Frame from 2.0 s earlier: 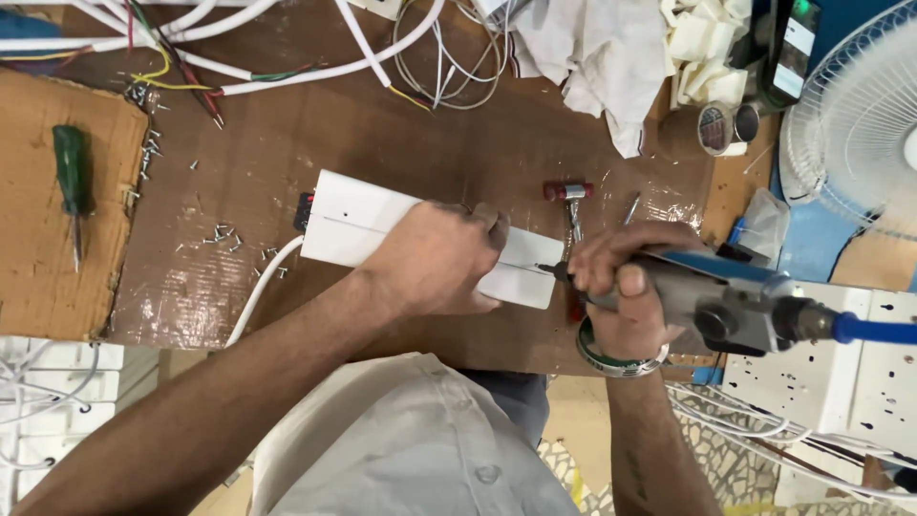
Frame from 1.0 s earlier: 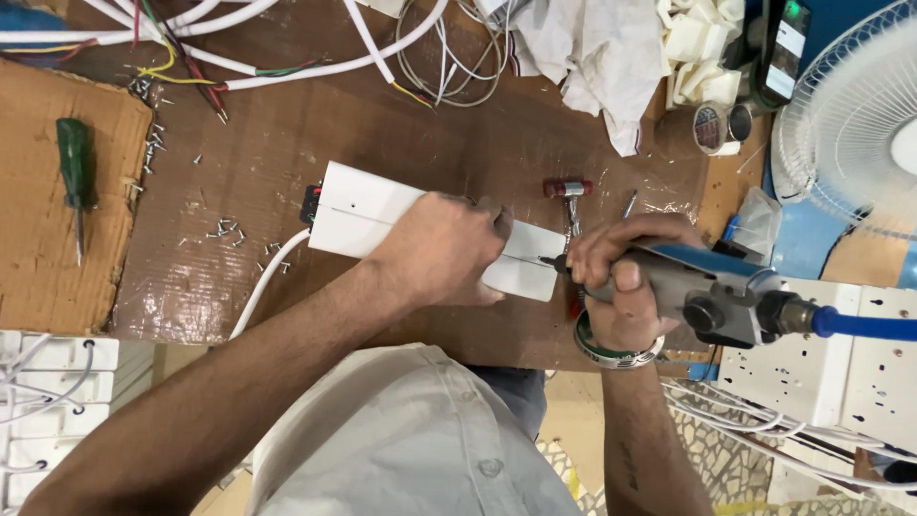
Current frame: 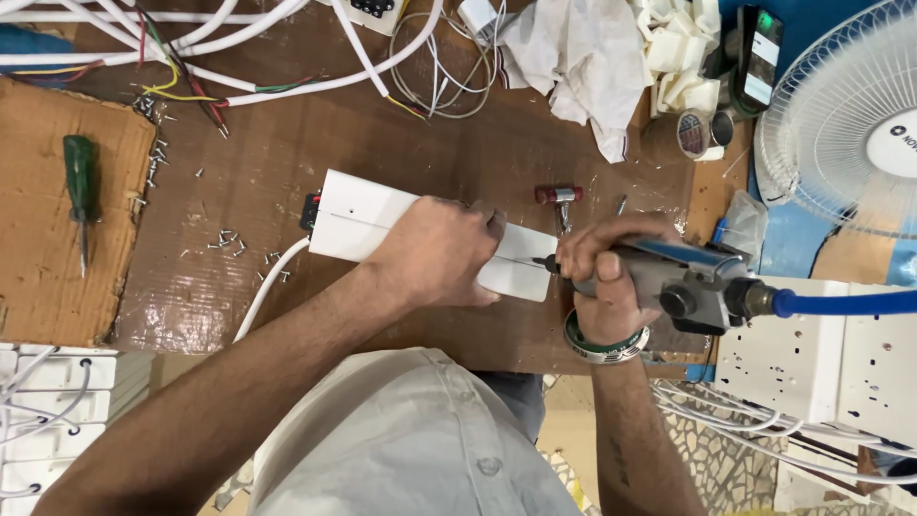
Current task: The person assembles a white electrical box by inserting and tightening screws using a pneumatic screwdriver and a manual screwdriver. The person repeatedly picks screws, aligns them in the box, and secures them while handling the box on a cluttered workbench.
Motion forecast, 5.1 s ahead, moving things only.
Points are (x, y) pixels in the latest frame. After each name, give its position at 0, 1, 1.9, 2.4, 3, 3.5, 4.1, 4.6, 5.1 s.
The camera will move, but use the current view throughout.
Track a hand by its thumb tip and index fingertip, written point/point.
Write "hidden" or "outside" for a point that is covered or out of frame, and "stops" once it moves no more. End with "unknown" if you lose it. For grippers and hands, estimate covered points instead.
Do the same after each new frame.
silver pneumatic screwdriver with blue hose: (662, 282) (658, 276) (654, 255) (842, 342) (561, 309) (588, 319) (667, 348) (588, 323) (574, 303)
small metal screw: hidden hidden hidden (419, 315) hidden hidden (419, 326) (382, 321) (382, 310)
left hand: (482, 297)/(473, 240) (484, 295)/(475, 232) (496, 295)/(494, 230) (419, 287)/(440, 245) (518, 300)/(578, 253) (537, 291)/(576, 266) (408, 338)/(433, 315) (371, 333)/(402, 305) (361, 330)/(374, 303)
right hand: (612, 254)/(604, 246) (607, 245)/(601, 230) (599, 238)/(610, 217) (863, 309)/(843, 282) (487, 306)/(509, 299) unknown

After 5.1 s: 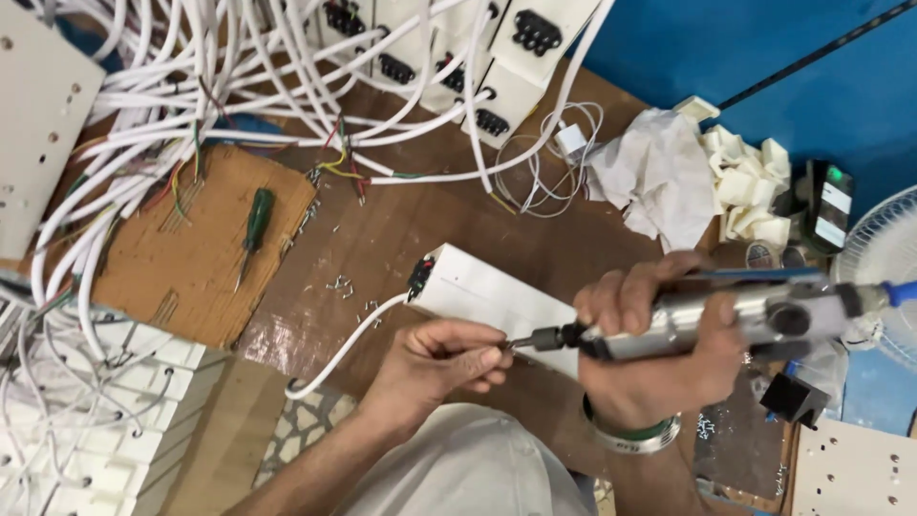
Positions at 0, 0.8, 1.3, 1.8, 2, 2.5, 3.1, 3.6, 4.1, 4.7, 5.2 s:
silver pneumatic screwdriver with blue hose: (705, 321) (686, 293) (688, 292) (690, 307) (690, 307) (681, 303) (689, 312) (679, 323) (552, 236) (542, 226) (541, 213)
small metal screw: (507, 345) (506, 331) (502, 328) (508, 332) (506, 336) (505, 331) (515, 342) (482, 305) (452, 272) stops
left hand: (489, 357)/(499, 340) (493, 342)/(505, 327) (491, 340)/(502, 324) (498, 347)/(511, 337) (497, 354)/(508, 355) (480, 344)/(502, 333) (504, 356)/(511, 350) (500, 386)/(509, 391) (459, 279)/(454, 274) (460, 280)/(458, 269) (458, 286)/(457, 275)
right hand: (727, 306)/(675, 276) (748, 260)/(688, 241) (746, 261)/(683, 242) (763, 291)/(693, 260) (754, 292)/(683, 265) (734, 293)/(670, 262) (754, 306)/(679, 278) (750, 336)/(671, 313) (520, 229)/(517, 202) (509, 219)/(507, 196) (483, 213)/(491, 193)

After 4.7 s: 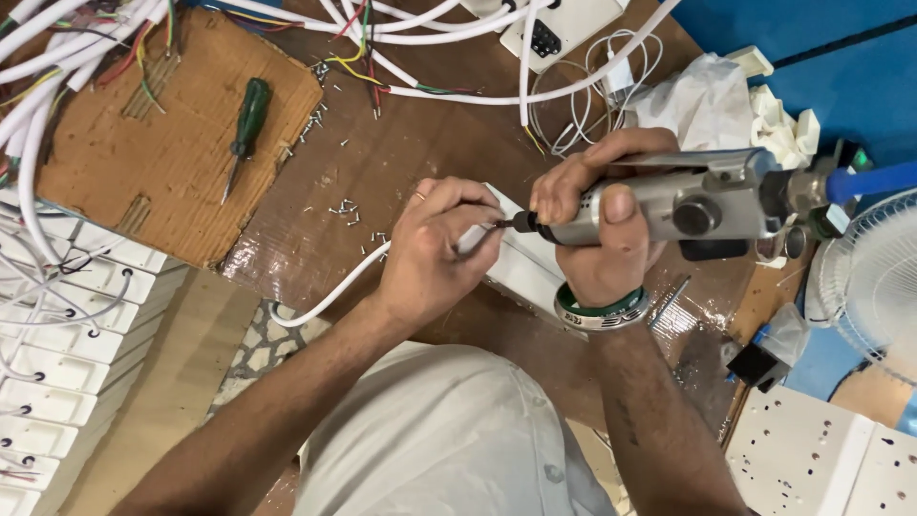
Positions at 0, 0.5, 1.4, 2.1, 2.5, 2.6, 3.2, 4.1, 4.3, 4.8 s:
white electrical box with cable: (530, 265) (530, 265) (530, 265) (533, 271) (529, 268) (528, 269) (529, 267) (543, 270) (546, 267) (545, 286)
silver pneumatic screwdriver with blue hose: (652, 206) (648, 186) (636, 193) (621, 228) (633, 224) (634, 225) (627, 222) (624, 192) (610, 179) (585, 174)
left hand: (498, 234)/(501, 223) (494, 241)/(497, 229) (493, 237)/(497, 222) (519, 259)/(503, 196) (518, 252)/(503, 191) (518, 251)/(503, 191) (514, 245)/(504, 191) (526, 236)/(514, 188) (526, 230)/(513, 190) (525, 244)/(512, 206)
right hand: (615, 190)/(609, 156) (572, 170)/(588, 146) (557, 173)/(571, 151) (540, 208)/(547, 185) (558, 200)/(559, 183) (556, 198)/(559, 188) (547, 196)/(557, 196) (551, 172)/(568, 181) (547, 163)/(557, 174) (538, 175)/(550, 172)

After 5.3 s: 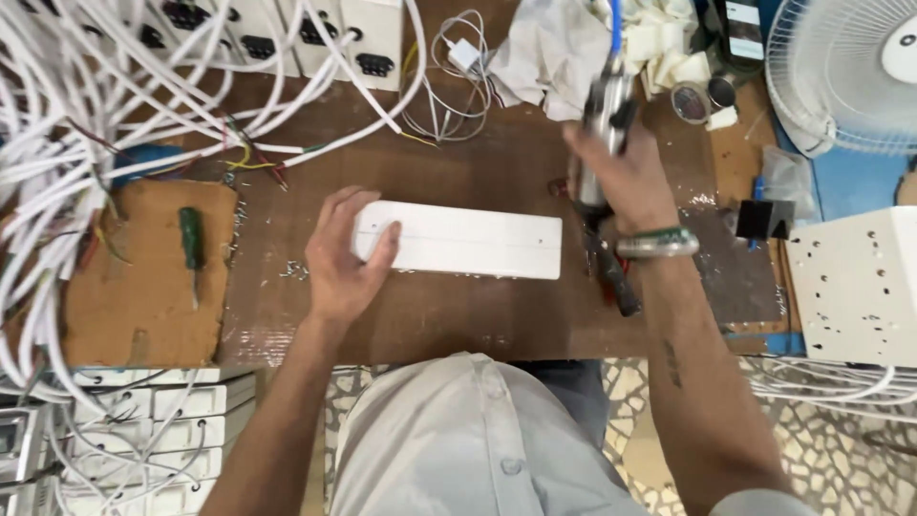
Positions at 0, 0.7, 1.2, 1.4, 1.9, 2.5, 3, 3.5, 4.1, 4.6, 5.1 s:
white electrical box with cable: (457, 239) (442, 237) (449, 281) (453, 300) (492, 291) (501, 259) (507, 257) (513, 249) (504, 250) (504, 246) (495, 246)
silver pneumatic screwdriver with blue hose: (602, 143) (608, 228) stops
small red-faced mallet: (596, 249) (596, 249) (596, 249) (596, 249) (596, 249) (596, 249) (596, 249) (596, 249) (596, 249) (596, 249) (644, 256)
left hand: (397, 229)/(377, 195) (363, 285)/(338, 245) (331, 270)/(341, 286) (336, 291)/(341, 298) (431, 308)/(390, 241) (427, 287)/(401, 217) (522, 302)/(485, 200) (564, 288)/(541, 213) (555, 291)/(524, 217) (551, 282)/(517, 211) (549, 279)/(519, 207)
right hand: (573, 138)/(582, 141) (559, 193)/(541, 189) (548, 250)/(531, 263) (548, 260)/(533, 279) (552, 315)/(552, 270) (541, 295)/(569, 239) (585, 314)/(618, 244) (596, 263)/(622, 250) (594, 273)/(618, 260) (576, 278)/(600, 258) (603, 286)/(598, 266)

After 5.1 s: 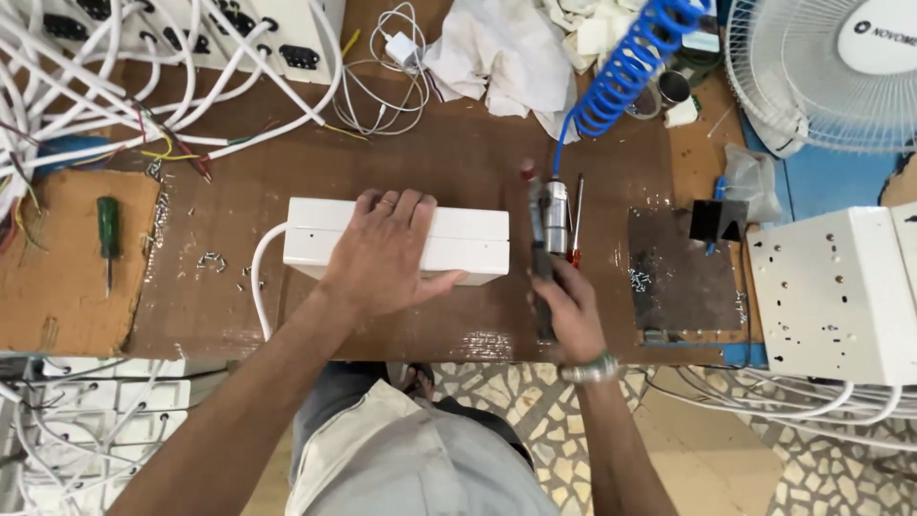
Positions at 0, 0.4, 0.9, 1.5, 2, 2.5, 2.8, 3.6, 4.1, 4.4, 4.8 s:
white electrical box with cable: (397, 241) (395, 242) (393, 244) (393, 243) (390, 242) (396, 241) (390, 246) (366, 252) stops
small red-faced mallet: (539, 247) (503, 341) (510, 339) (543, 316) (538, 304) (526, 333) (508, 302) (216, 160) (194, 154) (192, 149) (200, 150)
left hand: (460, 275)/(428, 201) (471, 277)/(427, 202) (469, 276)/(427, 201) (464, 279)/(429, 203) (462, 278)/(426, 201) (470, 278)/(428, 201) (442, 268)/(397, 205) (387, 224)/(362, 206) (374, 225)/(362, 215) stops
right hand: (535, 285)/(535, 264) (481, 360)/(499, 378) (487, 347)/(498, 373) (554, 304)/(519, 340) (544, 303)/(518, 330) (515, 344)/(505, 348) (504, 302)/(491, 303) (214, 199)/(222, 193) (197, 195)/(227, 176) (200, 192)/(227, 173) (208, 185)/(236, 175)

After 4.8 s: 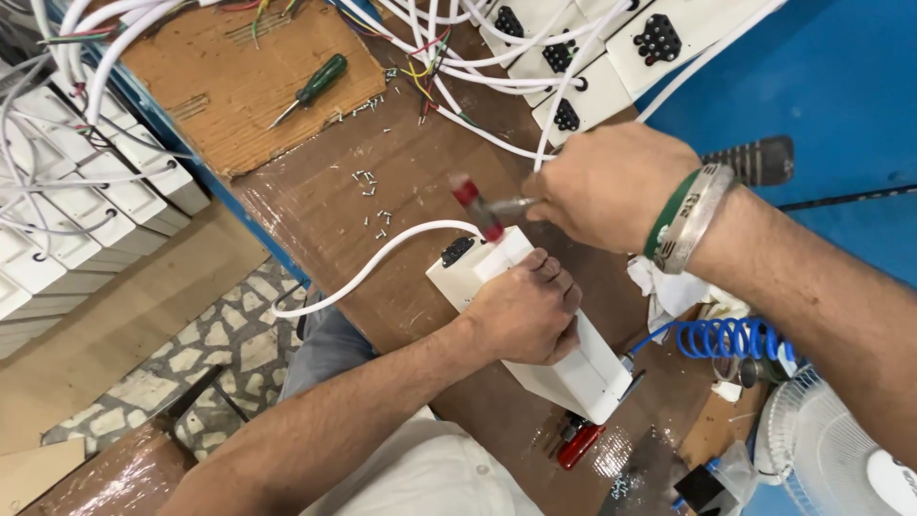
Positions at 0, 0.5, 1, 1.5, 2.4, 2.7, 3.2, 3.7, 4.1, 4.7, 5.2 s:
white electrical box with cable: (532, 322) (557, 321) (567, 335) (564, 333) (562, 325) (552, 328) (554, 327) (542, 326) (522, 318) (535, 332) (555, 347)
small red-faced mallet: (580, 192) (772, 310) (588, 463) (574, 468) (539, 495) (521, 461) (540, 463) (533, 440) stops
green-handled screwdriver: (311, 89) (311, 89) (311, 89) (311, 89) (311, 89) (311, 89) (311, 89) (311, 89) (311, 89) (337, 64) (665, 379)
left hand: (572, 326)/(561, 294) (576, 319)/(572, 291) (575, 325)/(584, 305) (578, 322)/(582, 304) (609, 359)/(603, 337) (606, 365)/(595, 341) (610, 361)/(593, 338) (598, 359)/(583, 343) (586, 348)/(591, 335) (343, 81)/(339, 60) (698, 420)/(656, 415)
right hand: (541, 205)/(551, 210) (768, 328)/(771, 319) (621, 466)/(599, 453) (600, 476)/(582, 455) (554, 482)/(541, 475) (534, 445)/(521, 464) (551, 444)/(532, 450) (555, 413)/(622, 369) (550, 395)/(594, 356) (554, 415)/(608, 368) (572, 422)/(620, 392)

